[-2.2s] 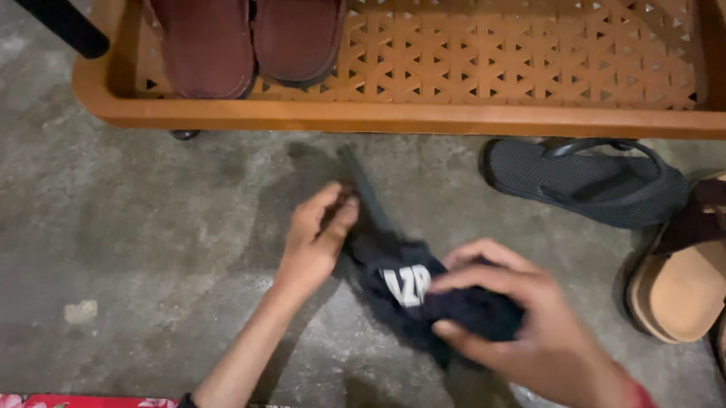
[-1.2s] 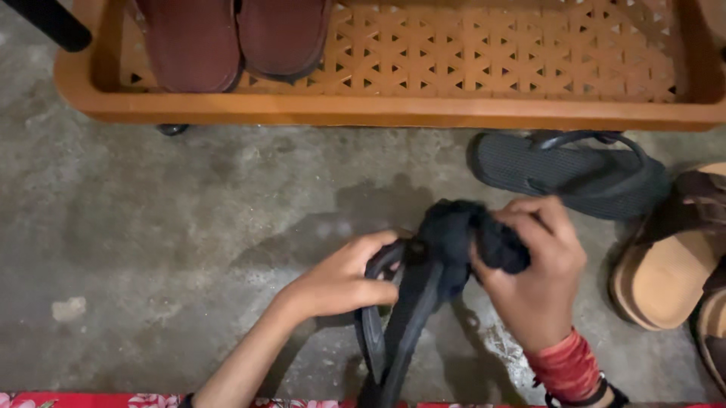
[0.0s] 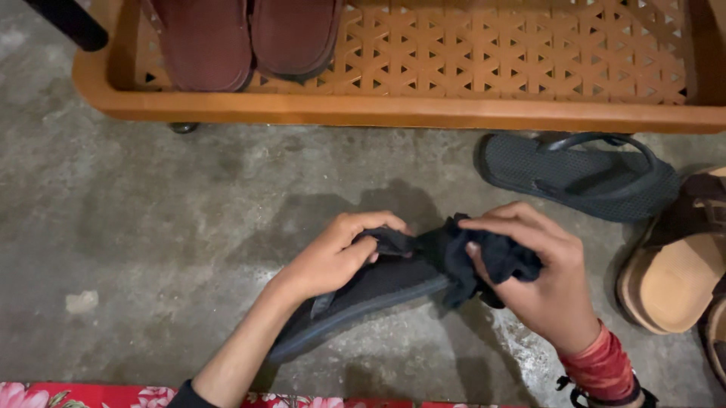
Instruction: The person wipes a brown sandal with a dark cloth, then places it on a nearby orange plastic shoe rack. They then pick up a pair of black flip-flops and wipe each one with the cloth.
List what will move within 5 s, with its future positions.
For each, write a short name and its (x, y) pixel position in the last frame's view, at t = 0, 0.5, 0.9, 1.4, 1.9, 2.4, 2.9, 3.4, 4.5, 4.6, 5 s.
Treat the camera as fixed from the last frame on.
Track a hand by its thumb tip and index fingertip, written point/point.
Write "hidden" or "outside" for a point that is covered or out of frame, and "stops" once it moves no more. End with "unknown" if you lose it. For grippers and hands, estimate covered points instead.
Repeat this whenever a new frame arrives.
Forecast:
black flip-flop: (372, 290) (378, 290) (376, 284) (378, 283) (371, 284) (365, 280) (358, 278) (380, 250) (367, 251) (368, 250) (360, 251)
dark cloth with white print: (482, 258) (482, 227) (499, 248) (478, 263) (447, 274) (449, 257) (413, 306) (428, 246) (387, 282) (379, 279) (369, 301)
left hand: (373, 243)/(404, 235) (376, 250)/(410, 241) (375, 248)/(409, 236) (373, 242)/(397, 222) (368, 240)/(394, 223) (365, 233)/(385, 210) (367, 228)/(375, 203) (391, 217)/(360, 178) (359, 226)/(382, 182) (356, 236)/(384, 191) (364, 225)/(360, 189)
right hand: (474, 252)/(470, 223) (489, 232)/(491, 203) (494, 228)/(487, 217) (469, 268)/(460, 242) (429, 303)/(414, 280) (435, 275)/(433, 244) (425, 301)/(427, 279) (430, 293)/(452, 215) (404, 315)/(410, 250) (394, 321)/(394, 267) (390, 356)/(369, 310)

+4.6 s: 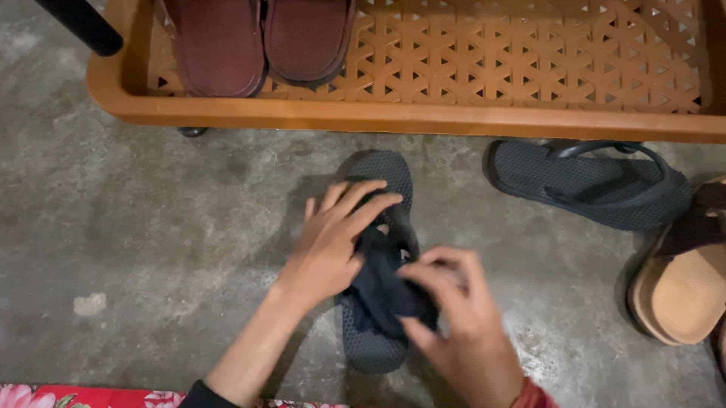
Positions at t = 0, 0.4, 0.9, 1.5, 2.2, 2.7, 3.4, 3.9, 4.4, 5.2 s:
black flip-flop: (377, 256) (368, 257) (367, 248) (355, 249) (359, 252) (375, 262) (397, 260) (399, 256) (414, 255) (420, 254)
dark cloth with white print: (388, 286) (376, 307) (435, 299) (411, 293) (443, 259) (444, 261) (501, 236) (435, 274) (475, 247) (510, 236)
left hand: (364, 242)/(393, 196) (372, 231)/(369, 195) (347, 214)/(332, 191) (349, 265)/(360, 196) (353, 258)/(360, 194) (364, 271)/(362, 210) (380, 250)/(363, 217) (381, 229)/(363, 219) (392, 237)/(379, 237) (399, 239)/(383, 220)
right hand: (402, 328)/(403, 273) (397, 362)/(376, 316) (440, 327)/(435, 289) (421, 325)/(410, 282) (453, 290)/(449, 252) (451, 287)/(446, 237) (500, 258)/(510, 221) (429, 297)/(436, 268) (472, 257)/(500, 229) (494, 250)/(520, 225)

